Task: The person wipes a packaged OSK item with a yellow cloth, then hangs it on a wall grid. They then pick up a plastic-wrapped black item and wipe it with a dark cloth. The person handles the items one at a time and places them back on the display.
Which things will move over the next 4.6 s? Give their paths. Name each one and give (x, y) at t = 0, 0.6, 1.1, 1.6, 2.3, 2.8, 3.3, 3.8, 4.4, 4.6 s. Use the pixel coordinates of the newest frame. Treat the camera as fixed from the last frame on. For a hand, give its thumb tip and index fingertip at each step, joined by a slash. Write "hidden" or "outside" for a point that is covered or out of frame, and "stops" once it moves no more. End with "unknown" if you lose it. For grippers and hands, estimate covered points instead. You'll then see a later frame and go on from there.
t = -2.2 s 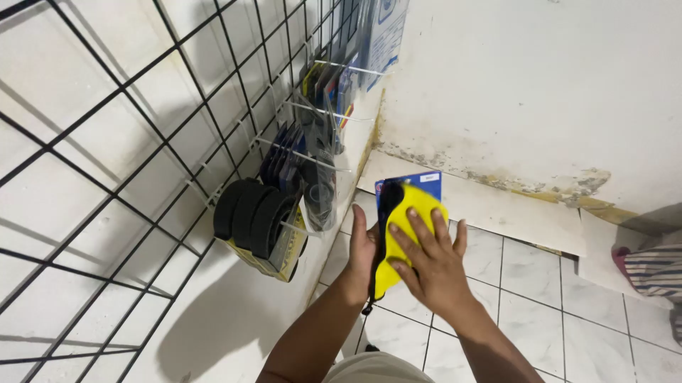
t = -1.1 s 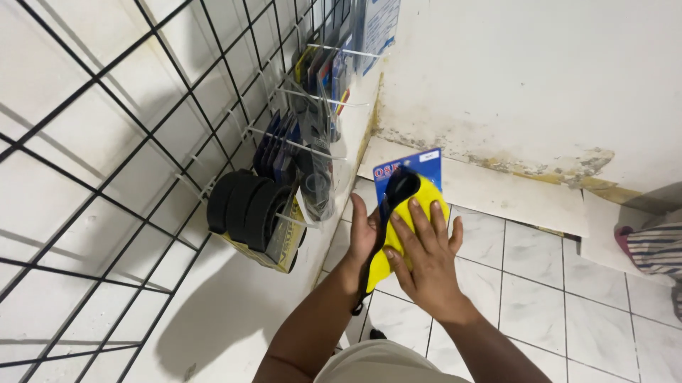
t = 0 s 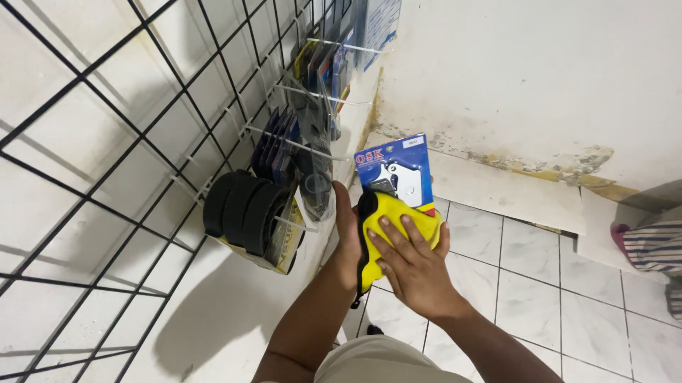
blue OSK brake pad package: (397, 183) (421, 190) (403, 189) (417, 195) (418, 197) (417, 197) (407, 184) (402, 183) (412, 191) (407, 187)
yellow cloth with black trim: (394, 232) (403, 226) (406, 220) (410, 237) (410, 225) (410, 227) (402, 228) (401, 238) (399, 246) (402, 245)
left hand: (340, 184)/(388, 187) (351, 188)/(401, 184) (351, 196)/(395, 187) (364, 195)/(411, 202) (369, 204)/(420, 198) (366, 203)/(419, 201) (346, 185)/(395, 193) (341, 182)/(389, 189) (356, 188)/(404, 201) (345, 185)/(394, 194)
right hand: (381, 264)/(372, 234) (375, 235)/(379, 195) (398, 237)/(395, 207) (404, 264)/(392, 246) (397, 224)/(410, 185) (396, 236)/(410, 195) (390, 256)/(381, 226) (404, 258)/(388, 238) (398, 266)/(382, 242) (410, 262)/(392, 243)

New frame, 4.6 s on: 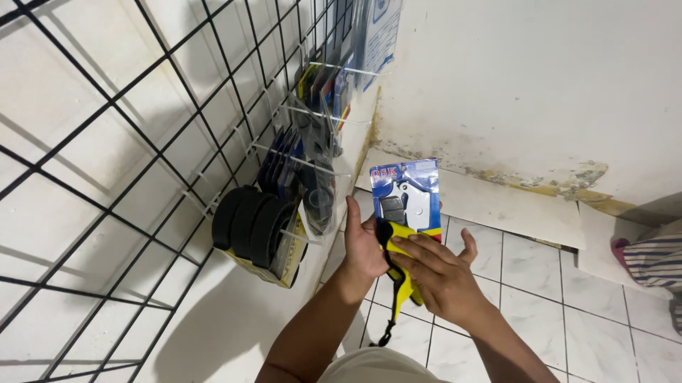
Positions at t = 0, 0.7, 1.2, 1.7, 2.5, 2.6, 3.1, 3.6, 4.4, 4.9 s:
yellow cloth with black trim: (403, 260) (399, 264) (402, 267) (405, 264) (401, 267) (406, 267) (406, 266) (402, 268) (411, 261) (414, 247)
left hand: (347, 201)/(394, 209) (342, 205)/(387, 212) (350, 206)/(401, 211) (339, 202)/(393, 206) (350, 205)/(406, 211) (345, 200)/(399, 202) (343, 199)/(394, 196) (346, 201)/(392, 202) (340, 204)/(388, 198) (366, 212)/(407, 204)
right hand: (411, 277)/(393, 258) (410, 280)/(391, 258) (409, 280)/(390, 261) (416, 277)/(397, 254) (402, 279)/(387, 261) (415, 275)/(396, 257) (412, 270)/(397, 258) (408, 269)/(391, 258) (421, 264)/(408, 250) (412, 248)/(421, 214)

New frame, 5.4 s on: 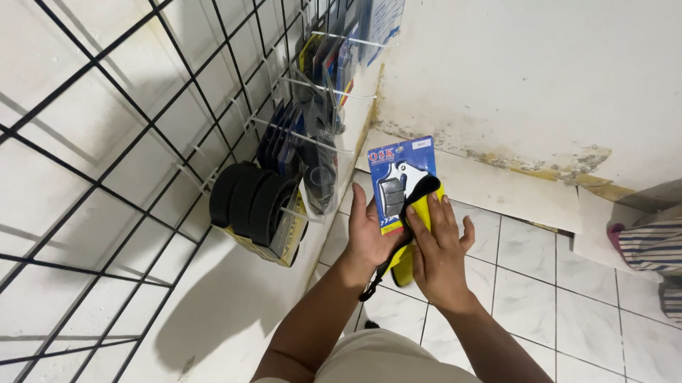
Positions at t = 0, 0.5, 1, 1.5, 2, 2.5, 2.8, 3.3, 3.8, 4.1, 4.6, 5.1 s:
blue OSK brake pad package: (405, 184) (406, 184) (412, 192) (410, 189) (406, 182) (414, 188) (421, 194) (425, 200) (421, 203) (409, 204) (410, 195) (409, 197)
yellow cloth with black trim: (411, 229) (416, 232) (411, 228) (410, 227) (413, 228) (412, 228) (413, 225) (411, 228) (403, 233) (396, 238) (394, 224) (395, 220)
left hand: (355, 189)/(396, 180) (354, 188)/(397, 177) (367, 200)/(403, 185) (360, 198)/(399, 183) (355, 189)/(399, 176) (362, 192)/(403, 182) (385, 202)/(407, 199) (389, 202)/(419, 200) (388, 209)/(417, 208) (374, 208)/(396, 202) (374, 257)/(394, 253) (350, 252)/(371, 250)
right hand: (414, 236)/(406, 209) (412, 232)/(406, 206) (406, 224)/(410, 190) (408, 226)/(408, 195) (408, 238)/(406, 207) (405, 224)/(410, 185) (406, 221)/(414, 182) (407, 220)/(415, 180) (401, 227)/(408, 189) (385, 244)/(387, 206) (383, 218)/(382, 182) (381, 211)/(379, 177)

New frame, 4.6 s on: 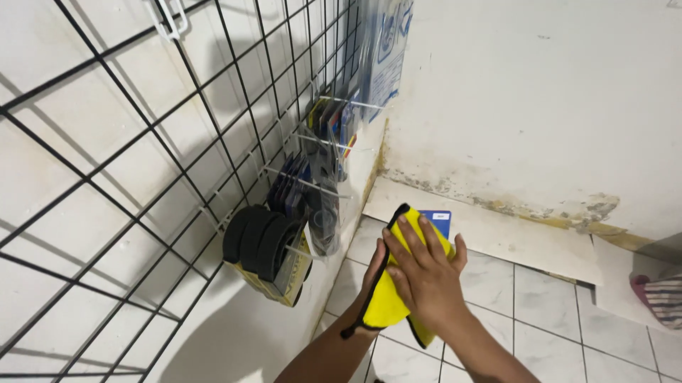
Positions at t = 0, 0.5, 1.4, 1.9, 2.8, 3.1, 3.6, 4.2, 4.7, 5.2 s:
blue OSK brake pad package: (418, 245) (417, 246) (418, 253) (414, 252) (401, 244) (413, 248) (394, 241) (412, 246) (413, 244) (423, 253)
yellow cloth with black trim: (401, 274) (401, 270) (403, 286) (406, 283) (399, 283) (399, 276) (400, 293) (403, 287) (405, 284) (408, 285)
left hand: (384, 309)/(404, 305) (359, 303)/(380, 301) (356, 251)/(394, 248) (356, 249)/(412, 235) (348, 249)/(392, 230) (356, 251)/(405, 241) (330, 233)/(381, 228) (357, 237)/(401, 244) (352, 241)/(394, 240) (357, 248)/(417, 251)
right hand: (390, 269)/(388, 233) (388, 262)/(385, 228) (385, 282)/(376, 279) (387, 285)/(386, 243) (384, 280)/(397, 237) (380, 272)/(388, 228) (402, 305)/(387, 285) (396, 307)/(383, 287) (400, 305)/(386, 289) (385, 291)/(378, 252)

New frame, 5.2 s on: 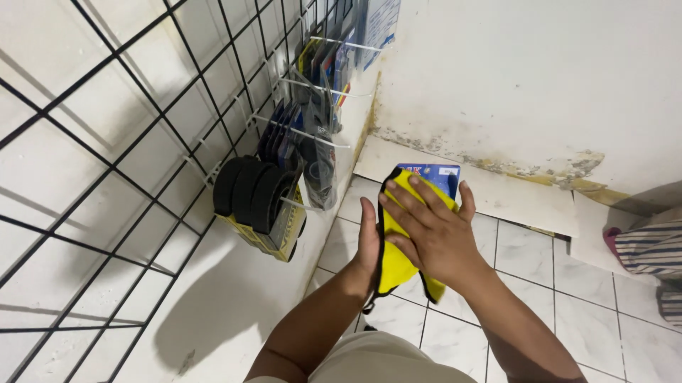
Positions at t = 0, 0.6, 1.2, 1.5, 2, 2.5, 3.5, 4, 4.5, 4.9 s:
blue OSK brake pad package: (424, 200) (412, 194) (411, 192) (407, 192) (407, 194) (415, 200) stops
yellow cloth with black trim: (408, 231) (398, 227) (406, 231) (405, 239) (400, 252) (402, 251) (404, 251) (403, 243) (404, 244) (410, 242)
left hand: (356, 195)/(418, 198) (350, 190)/(412, 182) (372, 202)/(402, 188) (376, 199)/(407, 190) (370, 193)/(415, 197) (379, 206)/(415, 201) (385, 209)/(413, 197) (380, 206)/(410, 199) (383, 205)/(415, 199) (390, 211)/(410, 193)
right hand: (384, 237)/(378, 198) (378, 228)/(377, 194) (402, 236)/(408, 193) (422, 187)/(440, 141) (415, 213)/(423, 183) (425, 210)/(426, 193) (425, 215)/(429, 194) (420, 214)/(423, 191) (407, 217)/(426, 185) (402, 233)/(443, 178)

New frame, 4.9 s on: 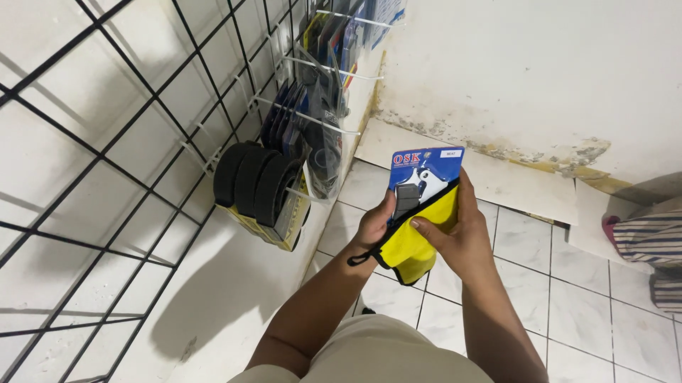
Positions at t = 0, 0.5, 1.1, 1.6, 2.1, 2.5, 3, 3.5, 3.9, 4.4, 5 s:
yellow cloth with black trim: (415, 234) (411, 236) (412, 237) (411, 235) (409, 236) (407, 234) (407, 235) (407, 238) (408, 241) (404, 244) (413, 249)
left hand: (393, 200)/(414, 182) (386, 190)/(424, 187) (387, 195)/(418, 178) (383, 198)/(412, 178) (379, 196)/(414, 169) (383, 202)/(414, 169) (391, 196)/(421, 172) (353, 199)/(377, 184) (382, 190)/(410, 175) (388, 200)/(418, 184) (369, 197)/(399, 190)
right hand: (407, 224)/(452, 167) (394, 229)/(455, 157) (397, 229)/(452, 159) (405, 221)/(448, 157) (416, 213)/(449, 161) (420, 206)/(445, 161) (417, 204)/(441, 162) (411, 213)/(442, 163) (405, 220)/(439, 165) (413, 213)/(437, 167) (407, 227)/(440, 168)

